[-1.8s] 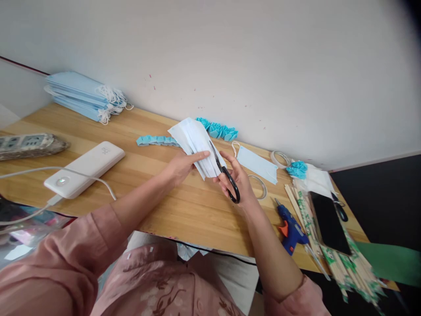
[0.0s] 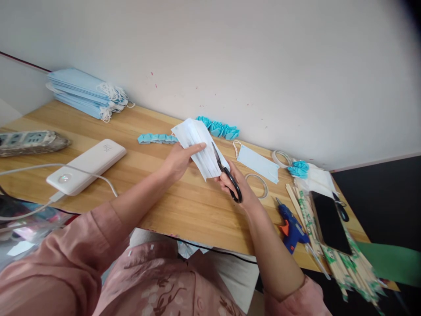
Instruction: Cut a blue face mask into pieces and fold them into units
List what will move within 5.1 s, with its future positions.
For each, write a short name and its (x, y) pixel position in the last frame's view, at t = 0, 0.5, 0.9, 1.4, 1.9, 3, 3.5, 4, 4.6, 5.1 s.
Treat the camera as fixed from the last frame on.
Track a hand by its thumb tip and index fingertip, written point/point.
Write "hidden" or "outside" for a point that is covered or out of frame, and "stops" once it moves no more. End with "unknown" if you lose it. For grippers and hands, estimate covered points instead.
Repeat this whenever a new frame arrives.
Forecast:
light blue face mask: (199, 147) (200, 150) (200, 151) (201, 151) (201, 150) (200, 150) (203, 155) stops
left hand: (209, 144)/(205, 141) (209, 147)/(206, 144) (209, 147)/(206, 143) (209, 147)/(206, 145) (208, 146)/(206, 144) (208, 145)/(204, 144) (212, 151)/(208, 150) stops

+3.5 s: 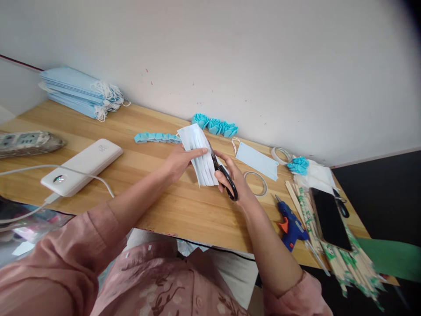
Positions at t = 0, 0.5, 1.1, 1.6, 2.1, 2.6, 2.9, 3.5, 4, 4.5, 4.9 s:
left hand: (209, 149)/(205, 148) (209, 147)/(205, 147) (208, 147)/(205, 146) (207, 147)/(205, 146) (204, 142)/(200, 143) (206, 143)/(203, 146) (208, 146)/(203, 146) (208, 147)/(204, 146) (206, 142)/(202, 143) stops

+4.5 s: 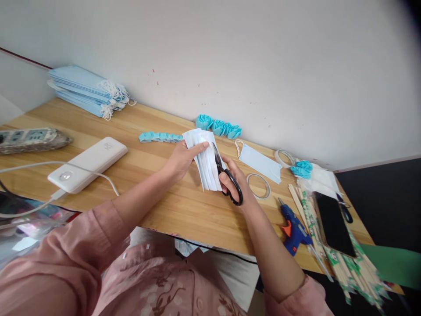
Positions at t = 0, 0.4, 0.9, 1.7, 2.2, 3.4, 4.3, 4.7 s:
light blue face mask: (205, 159) (205, 158) (206, 159) (205, 156) (208, 163) (209, 165) stops
left hand: (211, 142)/(206, 144) (211, 143)/(206, 144) (210, 143)/(207, 143) (211, 143)/(205, 141) (216, 150)/(211, 149) (217, 152)/(213, 151) (212, 143)/(207, 146) (212, 145)/(205, 149)

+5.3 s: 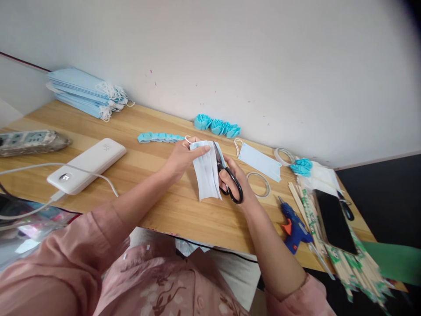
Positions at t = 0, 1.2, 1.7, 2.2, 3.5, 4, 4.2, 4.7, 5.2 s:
black-handled scissors: (224, 170) (222, 172) (227, 170) hidden (257, 181) (232, 170) (242, 164) (249, 162) (233, 166)
light blue face mask: (206, 169) (206, 170) (204, 169) (195, 150) (180, 145) (198, 180) (207, 173) (216, 156) (196, 146)
left hand: (212, 147)/(201, 151) (212, 147)/(205, 149) (210, 147)/(202, 148) (192, 127)/(185, 130) (186, 122)/(182, 127) (220, 167)/(212, 164) (213, 148)/(216, 155) (224, 171)/(233, 165) (209, 144)/(218, 146)
right hand: (220, 170)/(216, 156) (211, 174)/(213, 156) (224, 172)/(220, 151) unknown

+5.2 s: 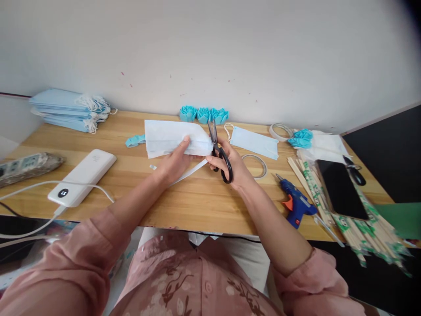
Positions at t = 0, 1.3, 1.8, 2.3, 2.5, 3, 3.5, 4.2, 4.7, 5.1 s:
black-handled scissors: (218, 153) (208, 160) (212, 158) (212, 157) (212, 157) (213, 157) (214, 157) (213, 157) (214, 156) (215, 155)
light blue face mask: (178, 140) (163, 130) (169, 132) (169, 132) (168, 131) (167, 131) (167, 131) (169, 135) (174, 138) (179, 140)
left hand: (189, 135)/(201, 136) (170, 122)/(182, 119) (177, 126)/(191, 126) (178, 126)/(192, 126) (177, 125)/(191, 126) (177, 125)/(190, 127) (177, 125)/(190, 127) (179, 127)/(192, 130) (186, 131)/(198, 136) (192, 136)/(201, 140)
right hand: (205, 158)/(208, 137) (203, 154)/(196, 157) (205, 152)/(206, 154) (204, 153)/(207, 153) (204, 154)/(207, 154) (203, 155)/(208, 155) (204, 155)/(209, 155) (204, 156)/(208, 155) (208, 155)/(208, 153) (209, 153)/(210, 152)

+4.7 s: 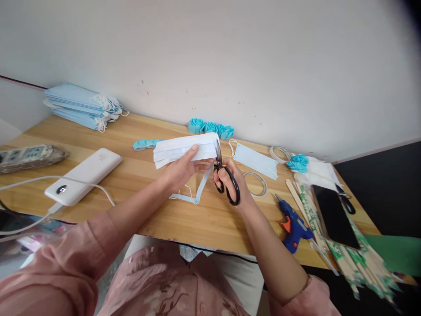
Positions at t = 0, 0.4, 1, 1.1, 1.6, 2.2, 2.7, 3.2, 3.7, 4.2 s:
black-handled scissors: (222, 170) (224, 169) (225, 169) (225, 169) (224, 169) (236, 166) (221, 175) (219, 179) stops
light blue face mask: (186, 148) (190, 151) (191, 152) (190, 152) (191, 152) (194, 146) (188, 162) (185, 174) (185, 185) (185, 185)
left hand: (199, 143)/(209, 149) (203, 149)/(211, 153) (204, 150)/(212, 154) (204, 150)/(212, 154) (205, 151)/(213, 156) (133, 120)/(184, 113) (192, 158)/(194, 156) (200, 164)/(196, 168) (204, 175)/(196, 180) (204, 170)/(196, 179)
right hand: (218, 169)/(215, 166) (220, 167)/(218, 166) (220, 166)/(219, 168) (220, 166)/(219, 169) (218, 165)/(220, 167) (226, 165)/(230, 165) (209, 181)/(219, 174) (209, 185)/(213, 179) (206, 189)/(211, 181) (207, 186)/(213, 181)

